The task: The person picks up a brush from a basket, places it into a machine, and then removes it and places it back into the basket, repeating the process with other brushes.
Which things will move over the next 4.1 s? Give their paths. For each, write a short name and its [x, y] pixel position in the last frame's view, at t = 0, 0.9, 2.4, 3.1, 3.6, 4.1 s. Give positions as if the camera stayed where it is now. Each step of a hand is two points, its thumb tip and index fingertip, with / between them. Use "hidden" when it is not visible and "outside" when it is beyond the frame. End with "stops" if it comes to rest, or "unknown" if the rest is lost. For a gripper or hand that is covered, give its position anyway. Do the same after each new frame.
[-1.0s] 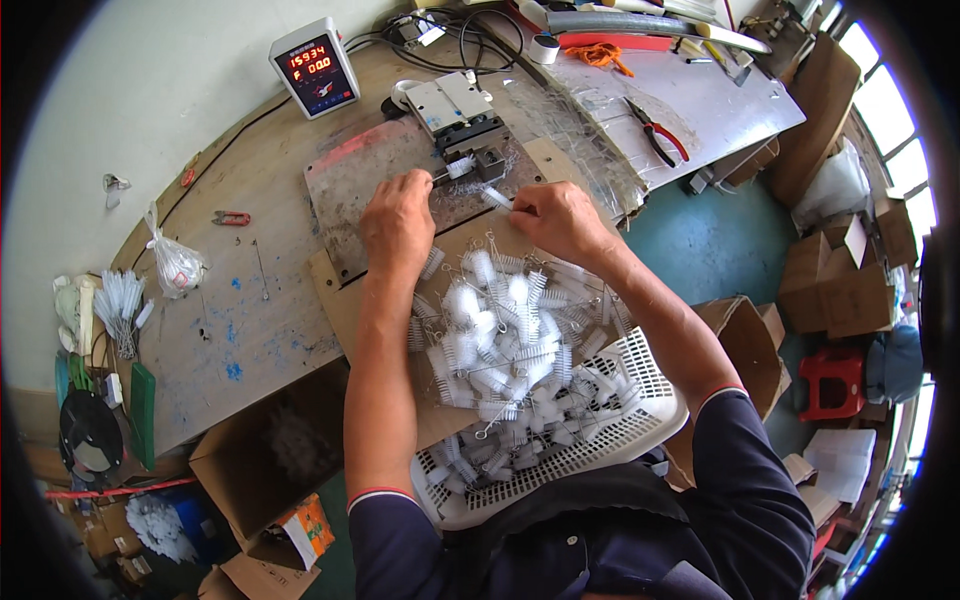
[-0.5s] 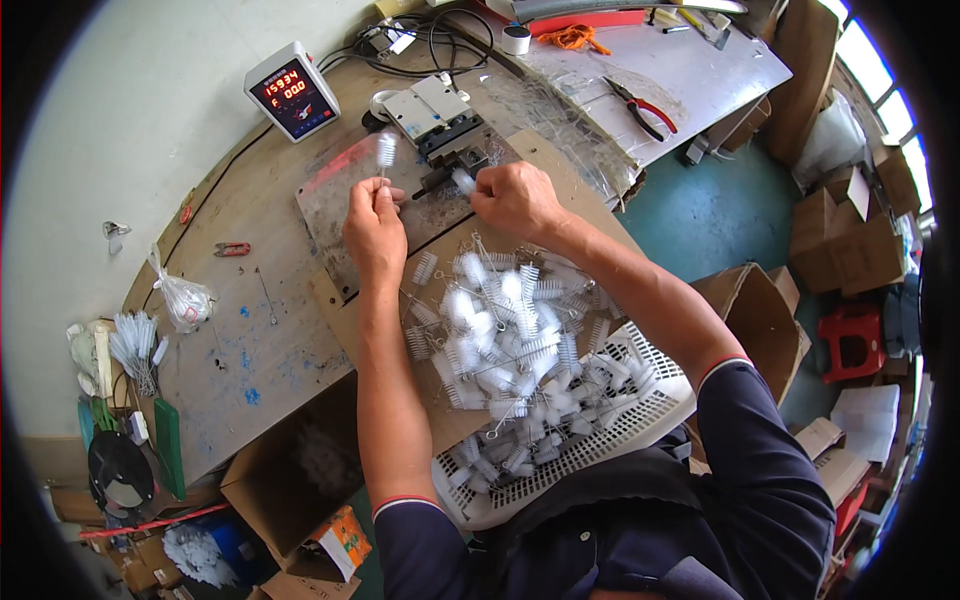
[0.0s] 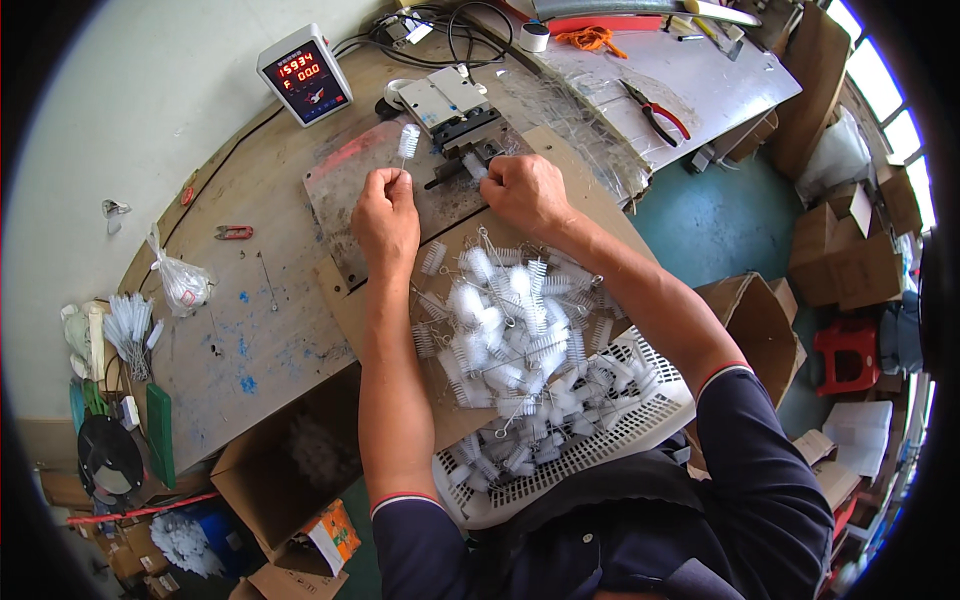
small white bristle brush with wire handle: [408, 144] [444, 145] [482, 189] [465, 159] [469, 155] [397, 165]
left hand: [403, 175]/[398, 180] [427, 172]/[421, 175] [448, 188]/[453, 183] [413, 172]/[417, 164] [438, 173]/[435, 170] [373, 204]/[374, 203]
right hand: [489, 182]/[497, 188] [475, 178]/[489, 184] [475, 166]/[474, 165] [483, 159]/[478, 153] stops

